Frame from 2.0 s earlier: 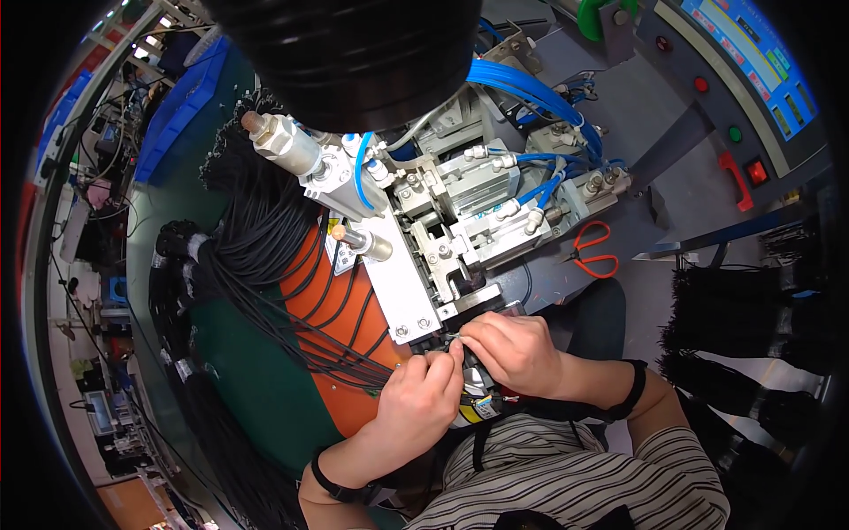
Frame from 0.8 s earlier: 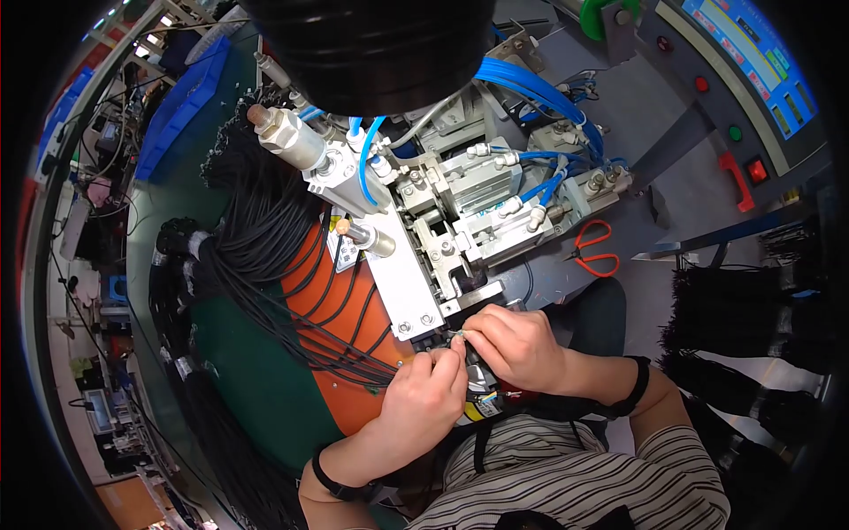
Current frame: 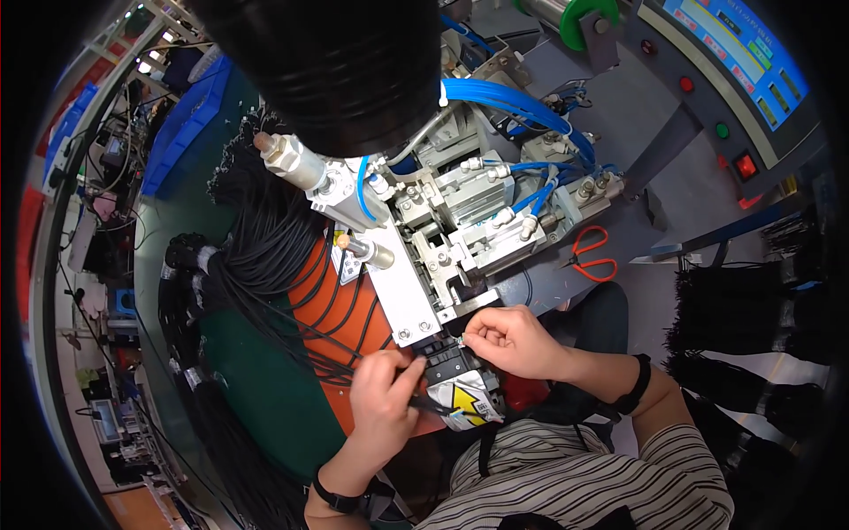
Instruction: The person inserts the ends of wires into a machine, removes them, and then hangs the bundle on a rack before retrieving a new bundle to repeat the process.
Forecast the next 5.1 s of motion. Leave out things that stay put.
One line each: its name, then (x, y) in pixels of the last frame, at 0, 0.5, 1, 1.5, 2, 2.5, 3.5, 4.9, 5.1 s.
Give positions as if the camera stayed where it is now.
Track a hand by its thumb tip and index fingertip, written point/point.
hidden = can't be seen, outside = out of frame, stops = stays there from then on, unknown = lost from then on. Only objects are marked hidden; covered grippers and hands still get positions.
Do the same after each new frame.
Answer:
black cable with stripped end: (338, 372) (354, 373) (367, 361) stops
left hand: (421, 378)/(423, 345) (452, 379)/(448, 355) (461, 375)/(465, 355) (459, 378)/(455, 376) (456, 368)/(451, 369) (459, 367)/(457, 365) (456, 368)/(453, 368) (440, 386)/(454, 346) (446, 382)/(459, 344)
right hand: (466, 340)/(472, 336) (473, 366)/(462, 343) (470, 358)/(463, 348) (464, 372)/(449, 352) (463, 369)/(448, 343) (472, 353)/(451, 347) (468, 352)/(449, 346) (473, 348)/(476, 340) (477, 347)/(479, 339)

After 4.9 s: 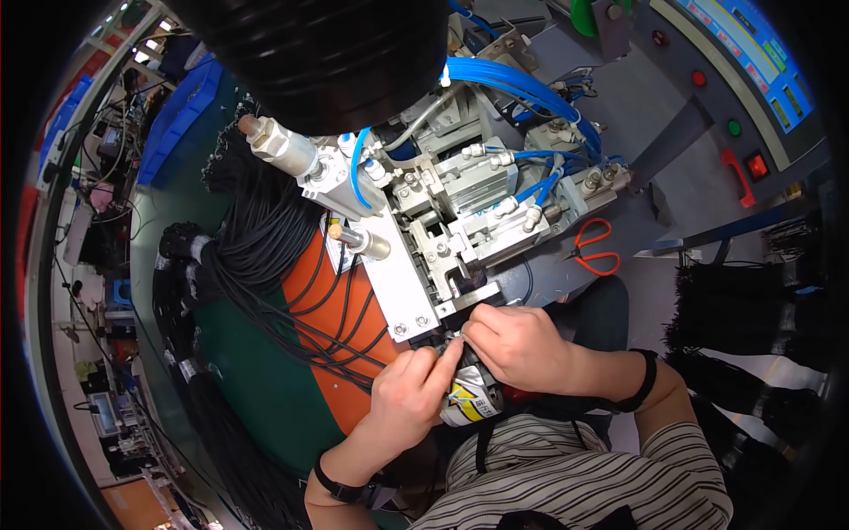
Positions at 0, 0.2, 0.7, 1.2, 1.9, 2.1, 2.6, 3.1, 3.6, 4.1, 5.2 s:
left hand: (437, 383)/(452, 342) (443, 378)/(458, 340) (436, 375)/(447, 338) (435, 367)/(427, 351) (452, 365)/(450, 359) (453, 360)/(450, 359) (453, 365)/(451, 362) (453, 371)/(453, 363) (440, 379)/(452, 338) (447, 377)/(456, 339) (421, 361)/(417, 351)
right hand: (471, 343)/(475, 336) (476, 343)/(478, 334) (469, 332)/(471, 328) (456, 367)/(444, 351) (467, 366)/(446, 343) (470, 357)/(455, 330) (469, 348)/(451, 343) (467, 349)/(463, 343) (471, 341)/(478, 337) (471, 342)/(476, 338) (458, 379)/(450, 364)

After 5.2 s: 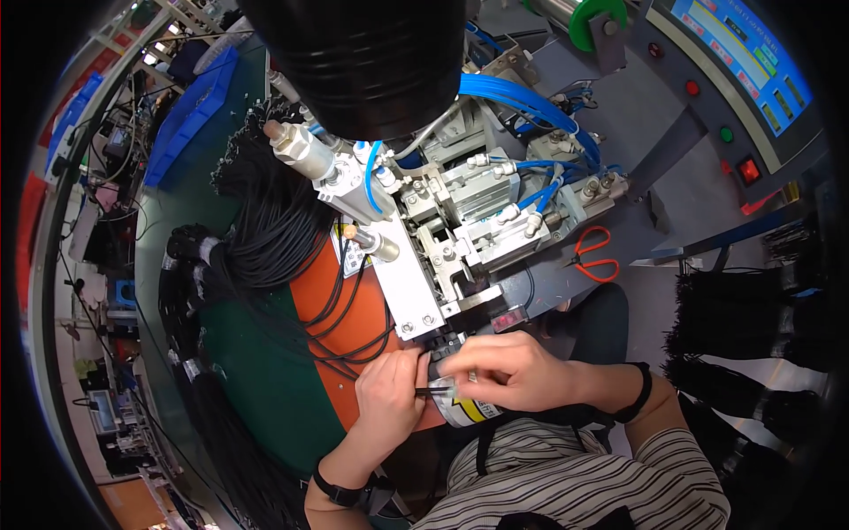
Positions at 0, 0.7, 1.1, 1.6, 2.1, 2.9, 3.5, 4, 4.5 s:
black cable with stripped end: (344, 368) (351, 367) (364, 363) (367, 360) (366, 360) (363, 366) (363, 368) (358, 360) (358, 360)
black cable with stripped end: hidden hidden hidden hidden hidden hidden hidden (334, 389) (361, 366)
left hand: (426, 363)/(422, 352) (450, 371)/(446, 358) (464, 369)/(463, 355) (460, 360)/(454, 359) (460, 361)/(455, 359) (445, 383)/(457, 343) (449, 376)/(461, 340) (411, 379)/(411, 357) (451, 365)/(446, 352)
right hand: (462, 379)/(454, 364) (465, 363)/(454, 350) (468, 355)/(460, 339) (466, 357)/(455, 337) (470, 349)/(453, 344) (476, 343)/(480, 338) (473, 342)/(478, 338) (461, 358)/(463, 347) (467, 351)/(457, 349)

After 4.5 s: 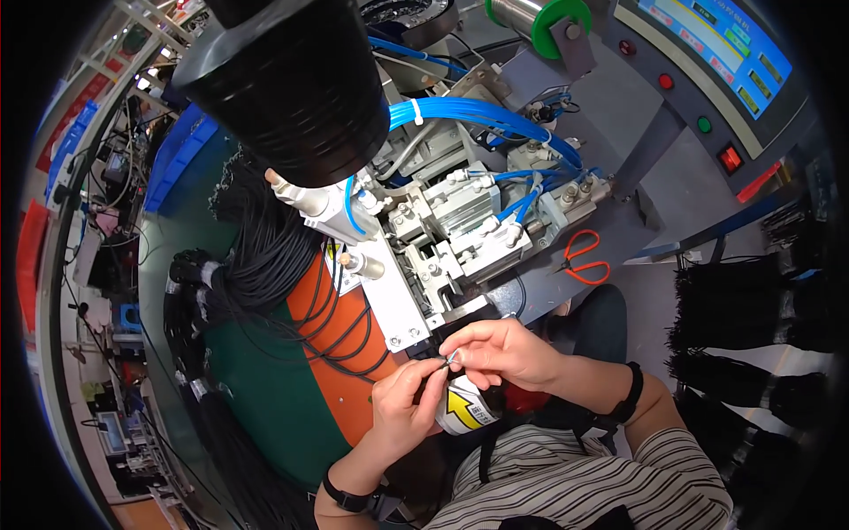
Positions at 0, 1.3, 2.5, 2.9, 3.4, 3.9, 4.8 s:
left hand: (446, 375)/(440, 363) (451, 367)/(448, 364) (443, 389)/(454, 350) stops
right hand: (459, 361)/(450, 360) (460, 356)/(445, 352) (468, 351)/(474, 348) (465, 348)/(462, 337) (464, 352)/(470, 343) (469, 341)/(471, 330) (465, 351)/(467, 340)

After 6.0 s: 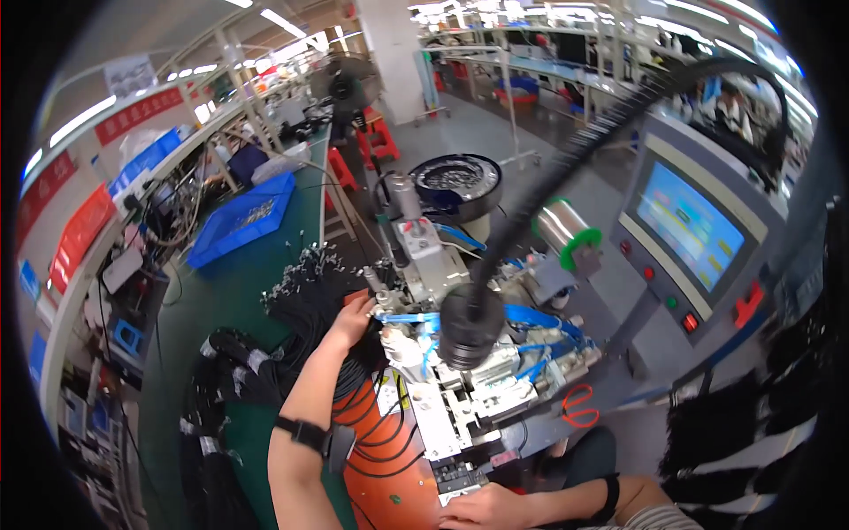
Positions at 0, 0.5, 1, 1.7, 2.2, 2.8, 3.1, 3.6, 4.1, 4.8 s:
bunch of black cables with metal connectors: (357, 363) (382, 334) (362, 329) (187, 371) (184, 390) (259, 363) (312, 333) hidden hidden hidden
left hand: (372, 298)/(374, 295) (425, 288)/(393, 278) (396, 277)/(375, 259) (259, 294)/(249, 286) (259, 301)/(252, 291) (260, 286)/(254, 282) (272, 306)/(259, 321) (396, 529)/(382, 520) (650, 521)/(679, 500) outside/(668, 518)
right hand: (444, 524)/(442, 515) (447, 520)/(444, 514) (446, 518)/(444, 510) (448, 507)/(447, 501) (448, 503)/(448, 498) (458, 500)/(459, 494) (569, 456)/(574, 450) (728, 466)/(736, 469) (735, 483)/(747, 491) (710, 514)/(706, 498)

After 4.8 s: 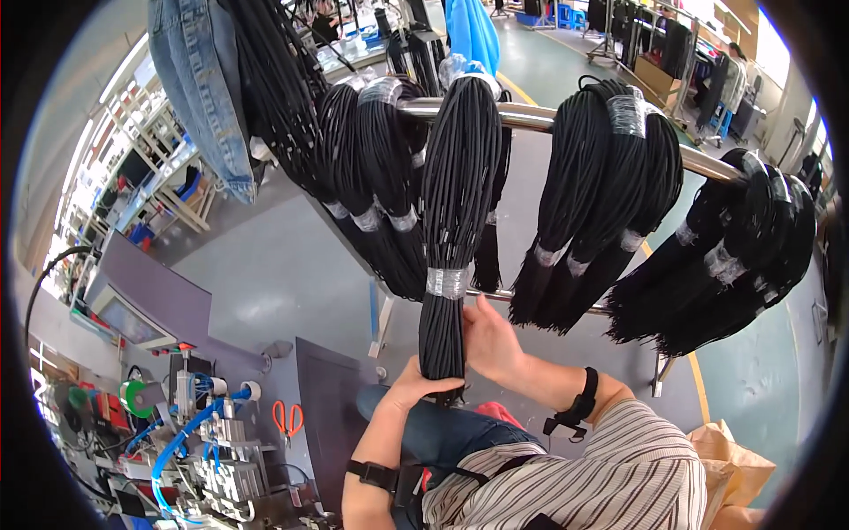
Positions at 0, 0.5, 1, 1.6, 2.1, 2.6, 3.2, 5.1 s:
taped bundle of black cables: (468, 113) (464, 111) (462, 107) (478, 97) (489, 79) (349, 52) (54, 151) hidden
left hand: (462, 383)/(456, 349) (470, 411)/(480, 380) (447, 408)/(452, 376) (459, 400)/(461, 377) (486, 376)/(471, 330) (319, 400)/(324, 365) outside/(189, 529) outside
right hand: (465, 305)/(441, 308) (473, 400)/(485, 409) (509, 308)/(497, 317) (518, 218)/(505, 204) (481, 76)/(468, 74) (427, 131)/(463, 27) (320, 71)/outside outside

